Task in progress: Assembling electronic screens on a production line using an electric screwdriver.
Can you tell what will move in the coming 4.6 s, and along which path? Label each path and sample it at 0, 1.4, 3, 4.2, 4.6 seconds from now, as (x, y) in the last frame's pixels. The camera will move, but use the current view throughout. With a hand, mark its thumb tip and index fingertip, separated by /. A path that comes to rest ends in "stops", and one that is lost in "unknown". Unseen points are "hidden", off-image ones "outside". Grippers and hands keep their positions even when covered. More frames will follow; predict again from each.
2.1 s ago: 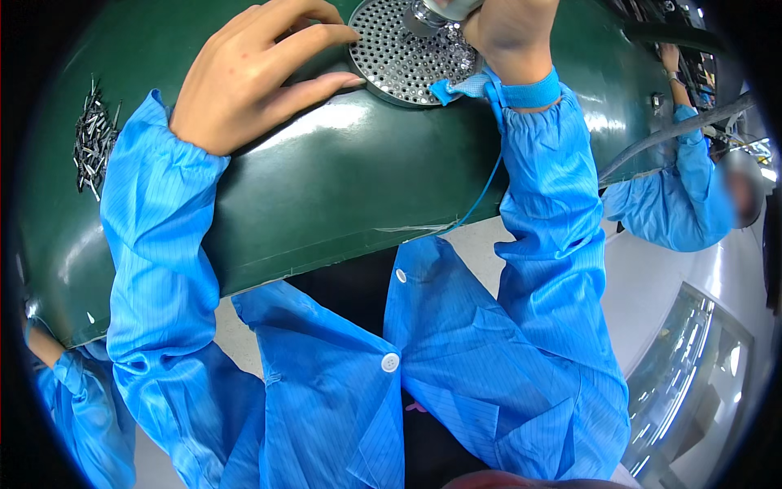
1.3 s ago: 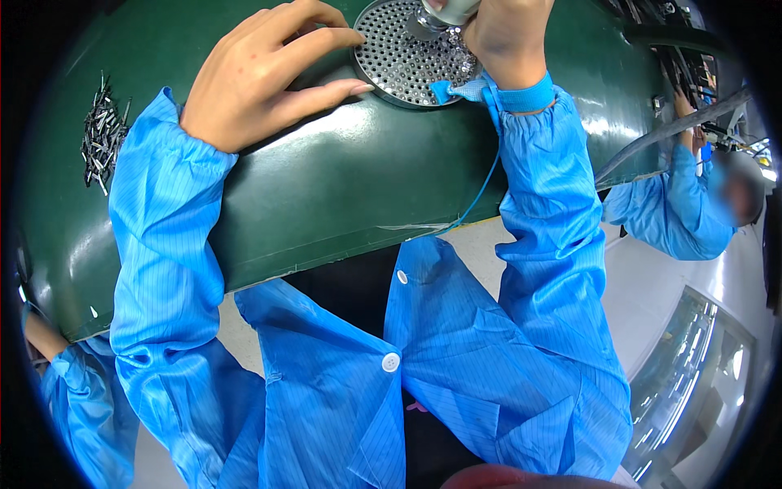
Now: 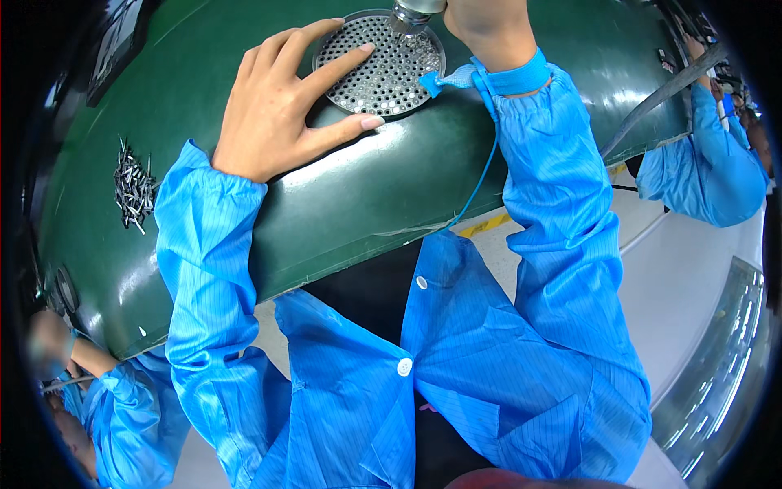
electric screwdriver: (418, 7) (387, 17) (391, 14) outside outside
left hand: (358, 120)/(369, 48) (358, 106)/(354, 37) (359, 101)/(354, 35) outside outside

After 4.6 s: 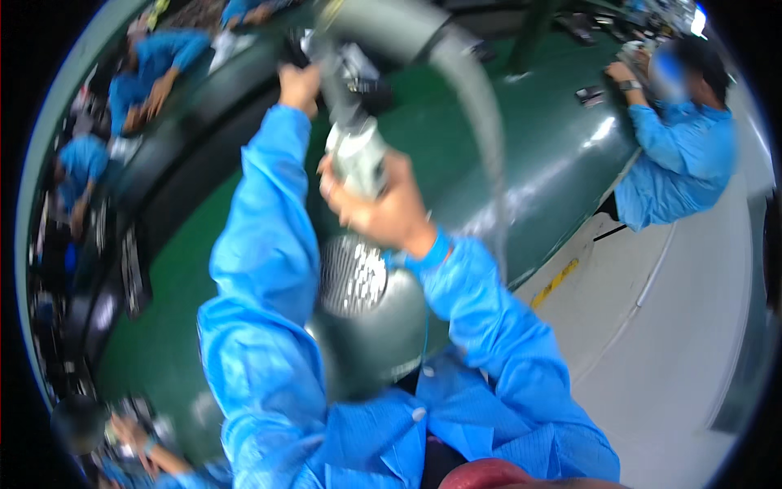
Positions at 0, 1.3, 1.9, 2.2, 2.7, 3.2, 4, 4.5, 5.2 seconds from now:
electric screwdriver: (358, 159) (209, 337) (221, 356) (210, 376) (214, 371) (218, 378) (224, 389) (226, 388) (223, 381)
black-framed tablet screen panel: (348, 73) (317, 390) stops
small flex cable strip: hidden hidden (189, 380) (215, 346) (208, 336) (236, 332) hidden hidden hidden
left hand: (339, 71)/(324, 63) (211, 408)/(204, 406) (178, 380)/(176, 370) (204, 355)/(194, 335) (214, 350)/(212, 335) (234, 347)/(230, 334) (232, 357)/(233, 348) (233, 354)/(233, 345) (229, 351)/(231, 341)
right hand: (338, 183)/(344, 162) (180, 343)/(171, 327) (167, 343)/(160, 331) (157, 365)/(153, 359) (157, 356)/(156, 353) (157, 362)/(161, 361) (162, 374)/(169, 373) stops

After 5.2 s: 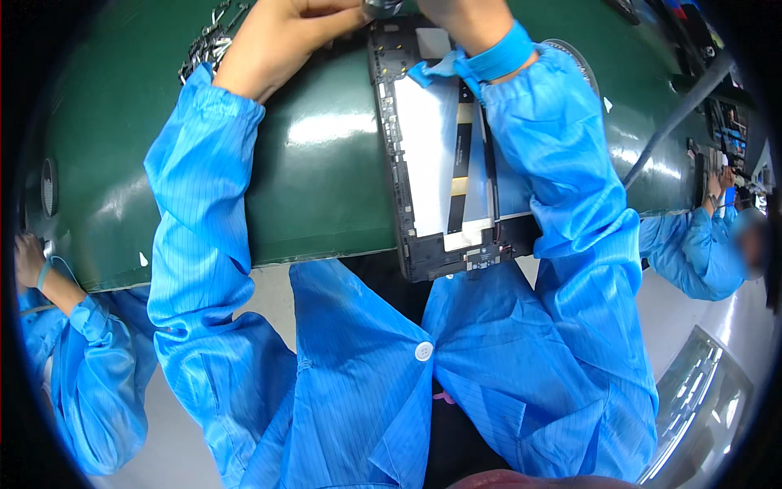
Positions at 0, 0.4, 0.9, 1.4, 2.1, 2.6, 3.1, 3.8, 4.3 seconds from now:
electric screwdriver: (382, 6) outside outside (687, 62) (649, 10) (664, 51) (674, 51) (674, 55) (617, 64)
black-framed tablet screen panel: (450, 153) (450, 153) (419, 37) outside outside stops
black-framed tablet screen panel: hidden hidden hidden hidden outside outside (444, 142) (457, 145) (457, 145)
left hand: (344, 21)/(348, 19) (380, 78)/(355, 36) (398, 135)/(367, 68) unknown

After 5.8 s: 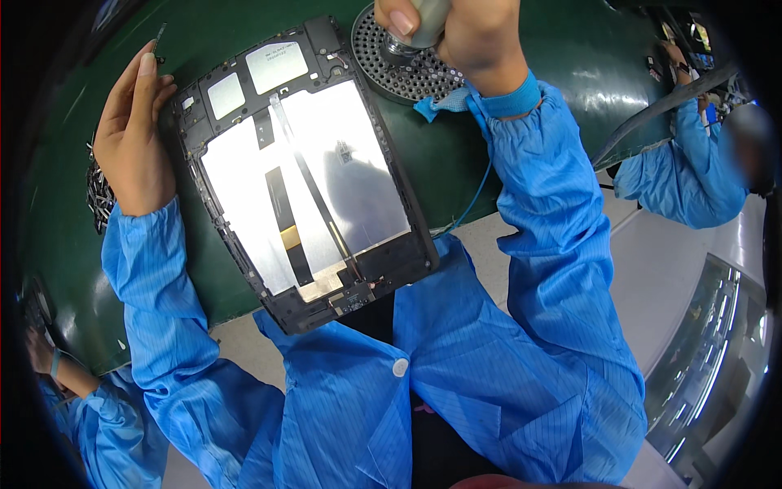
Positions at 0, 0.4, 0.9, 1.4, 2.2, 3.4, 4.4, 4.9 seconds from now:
electric screwdriver: (423, 21) (413, 19) (441, 3) (184, 63) (183, 91) (137, 111) outside (384, 42)
black-framed tablet screen panel: (305, 177) (305, 177) (305, 177) (305, 177) (305, 177) (305, 177) outside hidden
small flex cable strip: (159, 38) (158, 44) (168, 54) (195, 90) hidden hidden hidden hidden
left hand: (147, 65)/(149, 52) (144, 65)/(148, 52) (144, 81)/(152, 66) (176, 101)/(187, 89) (188, 105)/(198, 99) (229, 266)/(167, 214) outside (324, 120)/(311, 85)

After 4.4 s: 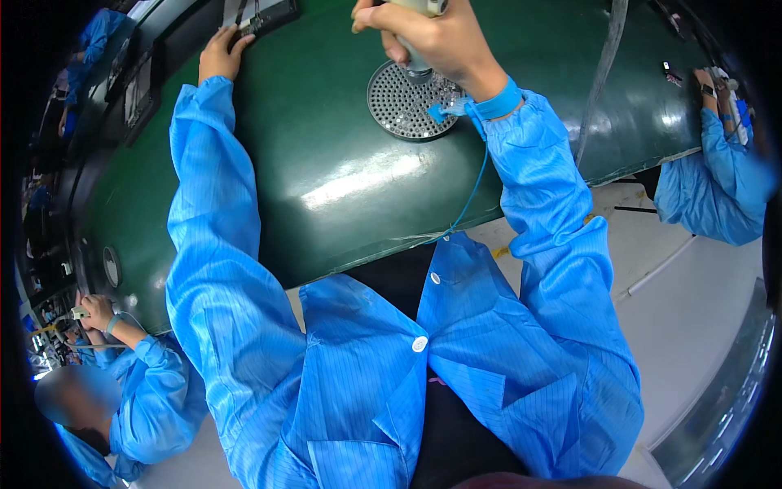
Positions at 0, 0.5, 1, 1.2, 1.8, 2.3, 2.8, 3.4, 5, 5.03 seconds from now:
electric screwdriver: (418, 31) (355, 108) (364, 139) (372, 142) (379, 138) (355, 30) outside stops
black-framed tablet screen panel: (259, 12) hidden hidden hidden (213, 38) stops
left hand: (253, 34)/(237, 23) (369, 142)/(358, 118) (363, 138)/(350, 123) (357, 140)/(345, 127) (363, 141)/(348, 128) (362, 128)/(347, 116) (356, 147)/(345, 134) (320, 121)/(315, 127) unknown
right hand: (366, 11)/(368, 19) (347, 49)/(345, 55) (336, 54)/(336, 65) (335, 59)/(338, 72) (321, 73)/(329, 70) outside (327, 256)/(299, 161) (710, 220)/(762, 187) (492, 175)/(515, 149) (493, 174)/(517, 148)

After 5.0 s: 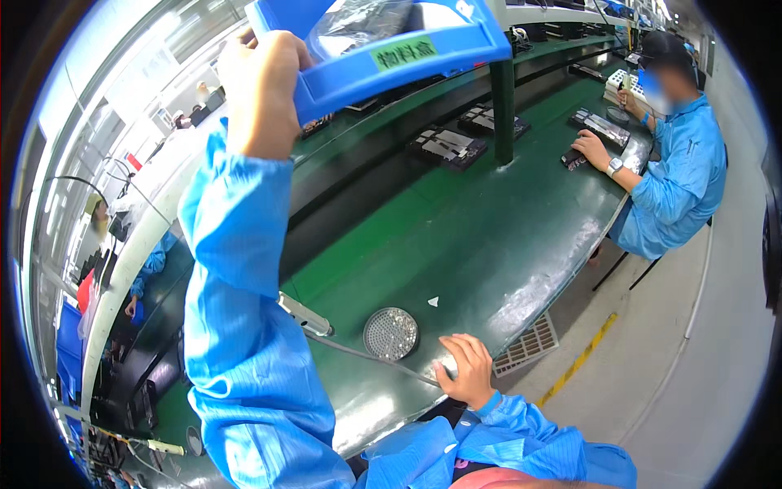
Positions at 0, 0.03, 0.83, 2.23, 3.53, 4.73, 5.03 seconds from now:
blue plastic parts bin: (379, 46) (379, 53) (437, 175) (478, 289) (478, 278) (480, 287) (489, 268)
clear plastic bag of parts: (360, 24) (360, 29) (475, 156) (521, 262) (523, 276) (484, 266) (504, 256)
left hand: (291, 43)/(280, 35) (294, 51)/(281, 39) (363, 253)/(308, 178) (522, 275)/(496, 231) (531, 311)/(530, 292) (473, 259)/(473, 266) (493, 246)/(496, 254)
right hand: (435, 364)/(442, 341) (435, 363)/(443, 340) (455, 351)/(470, 325) (498, 363)/(494, 359) (497, 365)/(496, 359) (495, 369)/(494, 366) (507, 356)/(504, 355)

